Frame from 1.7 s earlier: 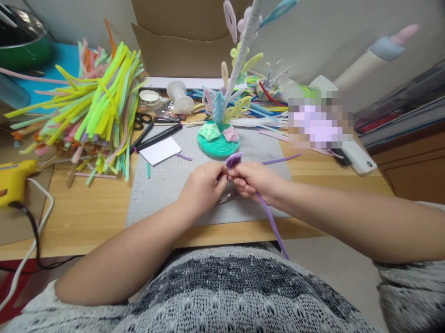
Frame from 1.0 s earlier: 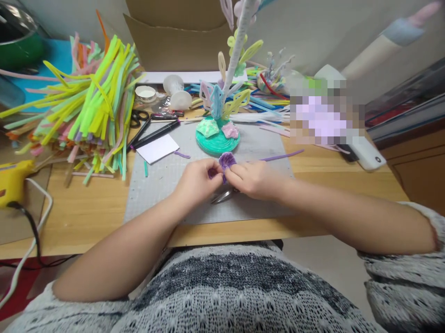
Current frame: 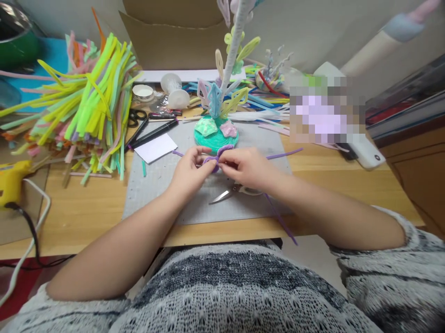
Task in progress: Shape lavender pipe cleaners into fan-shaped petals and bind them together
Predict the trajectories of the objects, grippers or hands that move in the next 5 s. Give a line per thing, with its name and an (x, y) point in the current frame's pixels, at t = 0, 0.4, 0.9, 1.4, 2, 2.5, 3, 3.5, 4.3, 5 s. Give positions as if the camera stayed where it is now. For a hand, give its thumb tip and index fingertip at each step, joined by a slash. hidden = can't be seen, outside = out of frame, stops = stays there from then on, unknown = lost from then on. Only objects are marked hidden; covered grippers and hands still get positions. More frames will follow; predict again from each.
lavender pipe cleaner fan petals with long stem: (219, 157) (211, 163) (217, 155) (217, 167) (222, 169) (216, 169) (214, 172) (213, 174) stops
left hand: (218, 163)/(214, 152) (218, 165)/(209, 169) (210, 161)/(209, 142) (222, 160)/(221, 159) (227, 174)/(224, 168) (223, 165)/(221, 164) (219, 166)/(218, 164) (225, 169)/(222, 173) (225, 167)/(222, 175) (219, 160)/(215, 164)
right hand: (220, 166)/(223, 172) (218, 168)/(220, 171) (220, 158)/(221, 162) (218, 166)/(220, 167) (223, 172)/(221, 175) (221, 169)/(224, 172) (220, 168)/(228, 171) (219, 175)/(228, 177) (228, 173)/(222, 175) (223, 168)/(227, 170)

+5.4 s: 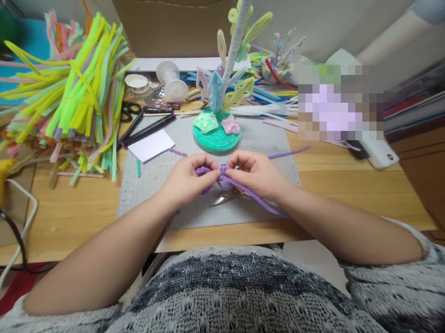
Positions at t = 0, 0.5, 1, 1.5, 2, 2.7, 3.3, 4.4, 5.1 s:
lavender pipe cleaner fan petals with long stem: (217, 176) (218, 174) (220, 181) (224, 189) (225, 188) (221, 183) (221, 183) (219, 181) (214, 165)
left hand: (224, 174)/(217, 174) (222, 171)/(222, 172) (224, 178)/(223, 180) (226, 189)/(225, 190) (228, 189)/(226, 191) (226, 184)/(224, 186) (225, 181)/(224, 183) (224, 177)/(220, 180) (225, 167)/(222, 169)
right hand: (221, 173)/(228, 172) (223, 170)/(229, 171) (224, 180)/(229, 174) (228, 195)/(236, 187) (229, 195)/(236, 187) (226, 184)/(229, 182) (228, 183)/(229, 180) (221, 179)/(225, 179) (223, 171)/(223, 165)

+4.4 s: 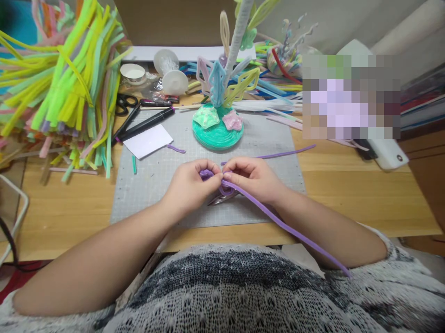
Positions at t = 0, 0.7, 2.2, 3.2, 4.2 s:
lavender pipe cleaner fan petals with long stem: (218, 180) (213, 164) (221, 170) (212, 163) (208, 160)
left hand: (224, 177)/(219, 180) (225, 166)/(222, 168) (232, 181)/(231, 184) (229, 168)/(225, 168) (225, 164)/(220, 163)
right hand: (220, 179)/(225, 179) (223, 171)/(223, 164) (231, 176)/(227, 180) (229, 172)/(229, 175) (274, 135)/(261, 136)

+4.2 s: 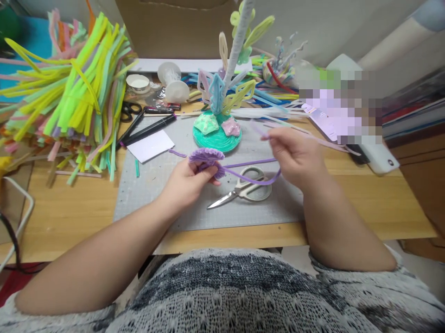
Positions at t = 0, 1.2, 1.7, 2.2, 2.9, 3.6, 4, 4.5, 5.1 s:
lavender pipe cleaner fan petals with long stem: (209, 164) (222, 167) (208, 157) (207, 156) (203, 154) (201, 151) (201, 152) (208, 159) (212, 162)
left hand: (225, 167)/(220, 167) (233, 177)/(228, 172) (223, 164)/(215, 162) (221, 164)/(214, 162) (216, 159)/(215, 159) (214, 162)/(212, 160) (213, 160)/(208, 159) (218, 165)/(216, 165) (220, 170)/(217, 169)
right hand: (270, 141)/(258, 141) (232, 177)/(222, 175) unknown

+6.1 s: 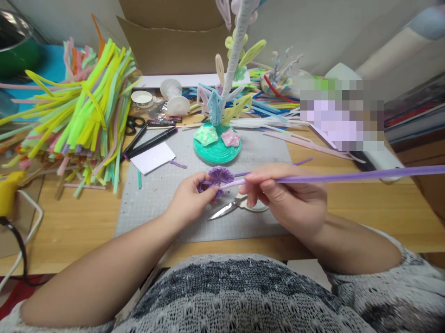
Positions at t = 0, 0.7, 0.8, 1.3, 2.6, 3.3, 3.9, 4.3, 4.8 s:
lavender pipe cleaner fan petals with long stem: (219, 180) (210, 182) (209, 181) (211, 185) (205, 179) (211, 182) (210, 179) (213, 174) (215, 174)
left hand: (223, 187)/(221, 184) (224, 183)/(215, 183) (223, 183)/(216, 183) (223, 185)/(218, 186) (217, 178)/(210, 179) (224, 183)/(218, 186) (224, 185)/(221, 181) stops
right hand: (262, 184)/(250, 181) (225, 181)/(227, 183) (225, 182)/(227, 185) (225, 180)/(221, 183) (230, 180)/(230, 181) (221, 183)/(223, 182) (222, 181)/(224, 183) (223, 178)/(222, 179) (224, 181)/(228, 184)

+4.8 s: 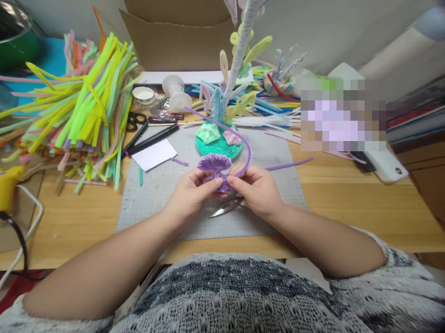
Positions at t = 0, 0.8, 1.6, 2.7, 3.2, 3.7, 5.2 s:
lavender pipe cleaner fan petals with long stem: (217, 172) (223, 176) (212, 188) (231, 205) (230, 200) (233, 203) (231, 199)
left hand: (227, 180)/(223, 176) (228, 183)/(221, 180) (226, 190)/(219, 186) (224, 189)/(224, 190) (228, 188)/(220, 191) (229, 191)/(222, 194) (227, 188)/(217, 195)
right hand: (226, 179)/(230, 181) (227, 175)/(223, 182) (227, 190)/(227, 183) (231, 191)/(236, 195) (229, 188)/(234, 196) (226, 195)/(230, 195) (228, 192)/(225, 195)

